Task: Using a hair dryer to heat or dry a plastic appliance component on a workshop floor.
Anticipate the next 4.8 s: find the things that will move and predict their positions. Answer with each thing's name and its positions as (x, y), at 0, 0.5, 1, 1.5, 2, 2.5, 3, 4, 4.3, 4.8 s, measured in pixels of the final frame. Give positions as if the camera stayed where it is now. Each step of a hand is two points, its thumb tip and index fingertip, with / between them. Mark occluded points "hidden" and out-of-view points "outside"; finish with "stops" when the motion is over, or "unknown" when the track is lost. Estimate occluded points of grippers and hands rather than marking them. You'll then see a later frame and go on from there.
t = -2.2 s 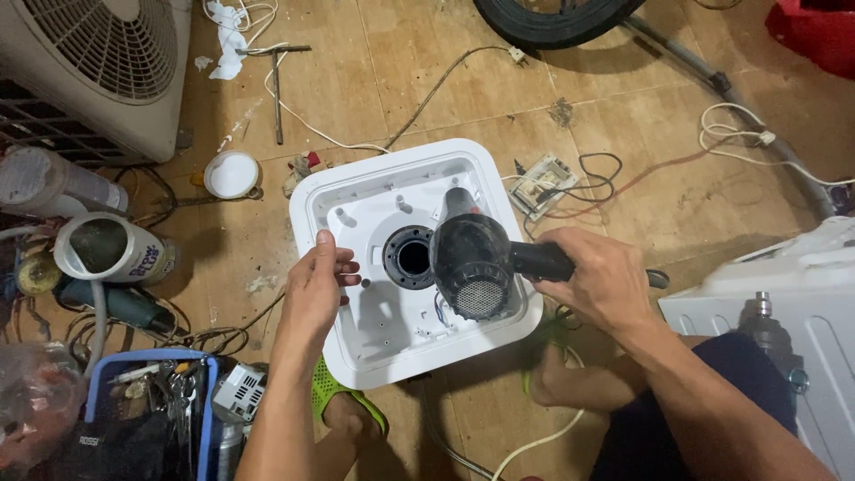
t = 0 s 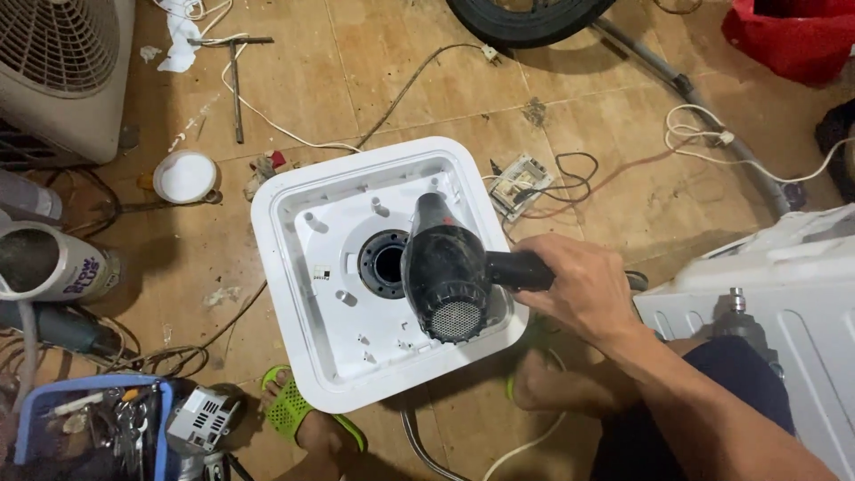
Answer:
black hair dryer: (452, 270) (452, 265) (445, 273) (441, 274) (441, 268) (448, 274) (504, 246) (487, 133) (477, 136) (416, 162)
right hand: (515, 290)/(517, 251) (518, 288)/(519, 247) (512, 289)/(518, 255) (505, 297)/(509, 259) (504, 292)/(511, 255) (515, 299)/(519, 260) (543, 288)/(553, 251) (493, 208)/(511, 205) (481, 207)/(501, 206) (439, 235)/(457, 225)

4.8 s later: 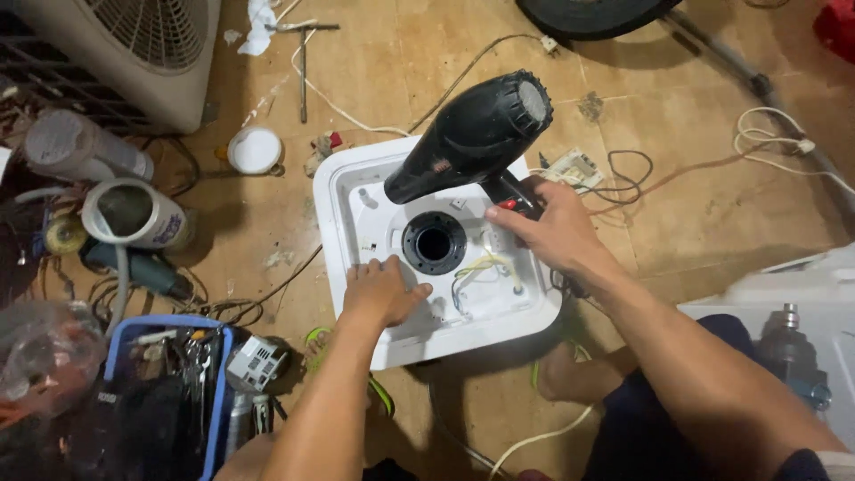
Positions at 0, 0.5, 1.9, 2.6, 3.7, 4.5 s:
black hair dryer: (474, 140) (457, 172) (482, 249) (454, 247) (475, 232) (540, 237)
left hand: (427, 283)/(394, 269) (450, 331)/(416, 312) (509, 426)/(480, 364) (505, 437)/(482, 371) (499, 419)/(461, 353) (460, 356)/(424, 327)
right hand: (490, 210)/(507, 203) (486, 239)/(498, 222) (526, 316)/(546, 294) (500, 312)/(512, 291) (517, 299)/(531, 281) (583, 307)/(602, 294)

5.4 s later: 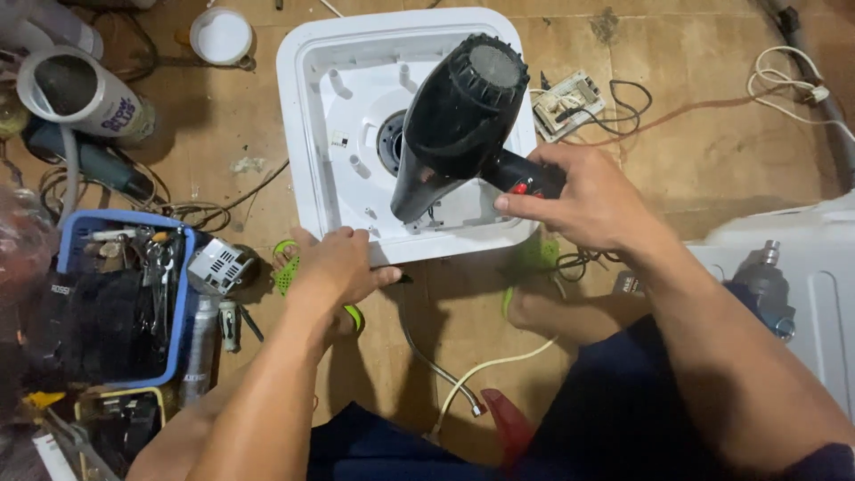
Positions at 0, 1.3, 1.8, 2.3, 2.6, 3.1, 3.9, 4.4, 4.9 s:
black hair dryer: (462, 124) (404, 143) (383, 147) (384, 233) (367, 235) (343, 202) (303, 161) (315, 149) (339, 141)
left hand: (401, 276)/(362, 246) (463, 318)/(446, 267) (457, 313)/(444, 269) (458, 313)/(428, 270) (465, 310)/(435, 258) (449, 306)/(462, 284) (470, 287)/(443, 251) stops
right hand: (500, 210)/(520, 196) (450, 221)/(472, 193) (436, 218)/(454, 191) (444, 245)/(439, 204) (437, 237)/(430, 197) (418, 212)/(421, 173) (382, 194)/(393, 153) (396, 185)/(405, 141) (417, 177)/(430, 140)

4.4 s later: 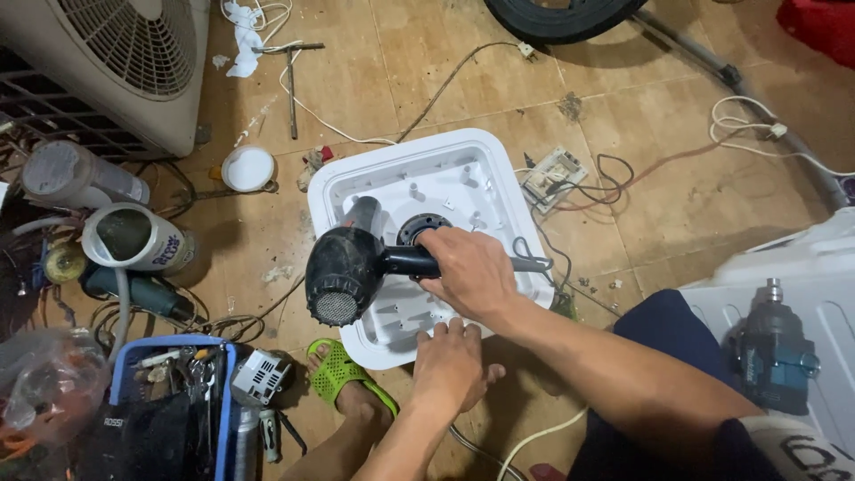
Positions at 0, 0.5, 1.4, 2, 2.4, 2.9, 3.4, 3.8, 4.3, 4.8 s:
black hair dryer: (350, 265) (370, 255) (377, 232) (368, 230) (401, 188) (458, 138) (511, 115) (553, 109) (555, 128) (550, 150)
left hand: (502, 367)/(469, 330) (503, 371)/(468, 336) (504, 378)/(468, 339) (502, 377)/(469, 339) (503, 386)/(465, 343) (511, 376)/(472, 343) (512, 372)/(475, 341) (512, 372)/(473, 340) (505, 377)/(478, 341) (506, 377)/(479, 340)
right hand: (421, 282)/(425, 247) (439, 273)/(447, 242) (444, 258)/(457, 229) (430, 256)/(442, 226) (443, 231)/(461, 211) (478, 205)/(510, 190) (526, 189)/(561, 180) (562, 187)/(605, 187) (583, 214)/(606, 190) (582, 225)/(609, 200)

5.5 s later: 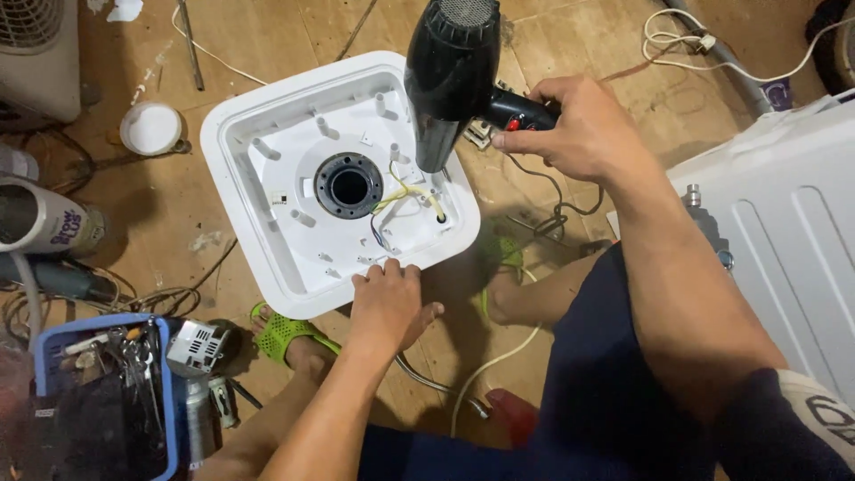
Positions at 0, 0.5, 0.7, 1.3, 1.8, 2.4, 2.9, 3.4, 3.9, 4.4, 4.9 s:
black hair dryer: (454, 72) (454, 84) (455, 84) (430, 133) (403, 148) (328, 150) (331, 151) (330, 166) (334, 125) (356, 87) (365, 91)
left hand: (444, 306)/(406, 277) (444, 308)/(406, 276) (443, 307)/(406, 277) (446, 307)/(406, 277) (444, 339)/(420, 292) (440, 333)/(413, 290) (427, 337)/(391, 293) (434, 341)/(398, 297) (413, 328)/(385, 287) (343, 313)/(326, 282) (333, 297)/(297, 251)
right hand: (492, 141)/(530, 132) (493, 147)/(532, 140) (495, 148)/(534, 141) (482, 186)/(510, 174) (462, 202)/(484, 184) (388, 213)/(406, 189) (391, 219)/(411, 192) (395, 228)/(409, 199) (385, 202)/(410, 180) (402, 164)/(428, 151) (413, 166)/(438, 148)

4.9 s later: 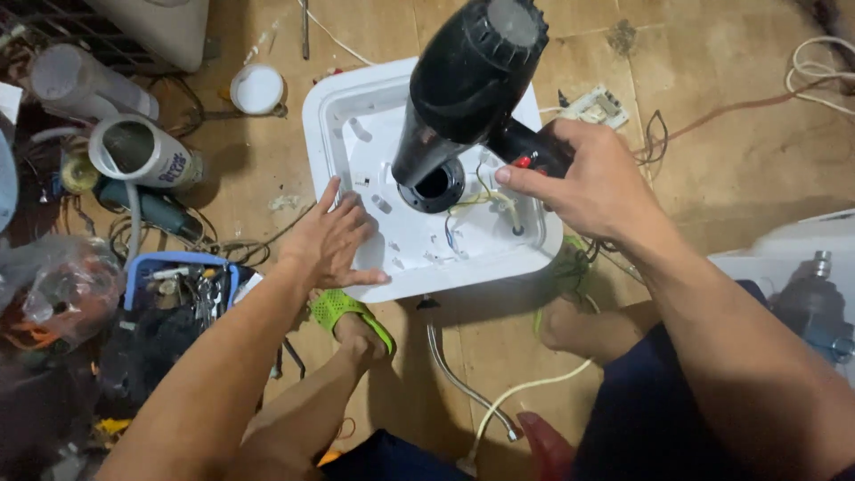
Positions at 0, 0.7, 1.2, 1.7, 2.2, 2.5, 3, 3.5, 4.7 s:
black hair dryer: (472, 88) (438, 103) (476, 52) (442, 94) (418, 132) (412, 134) (436, 114) (428, 119) (430, 150)
left hand: (391, 286)/(364, 231) (395, 331)/(370, 270) (361, 215)/(351, 178) (402, 297)/(382, 269) (461, 344)/(420, 309) (438, 325)/(396, 278) (406, 310)/(385, 271) (366, 291)/(317, 265) (501, 396)/(482, 328)
right hand: (504, 176)/(534, 160) (477, 188)/(505, 168) (489, 140)/(518, 139) (481, 169)/(508, 155) (463, 206)/(485, 180) (461, 207)/(487, 181) (477, 182)/(503, 173) (476, 190)/(498, 176) (487, 227)/(509, 196)

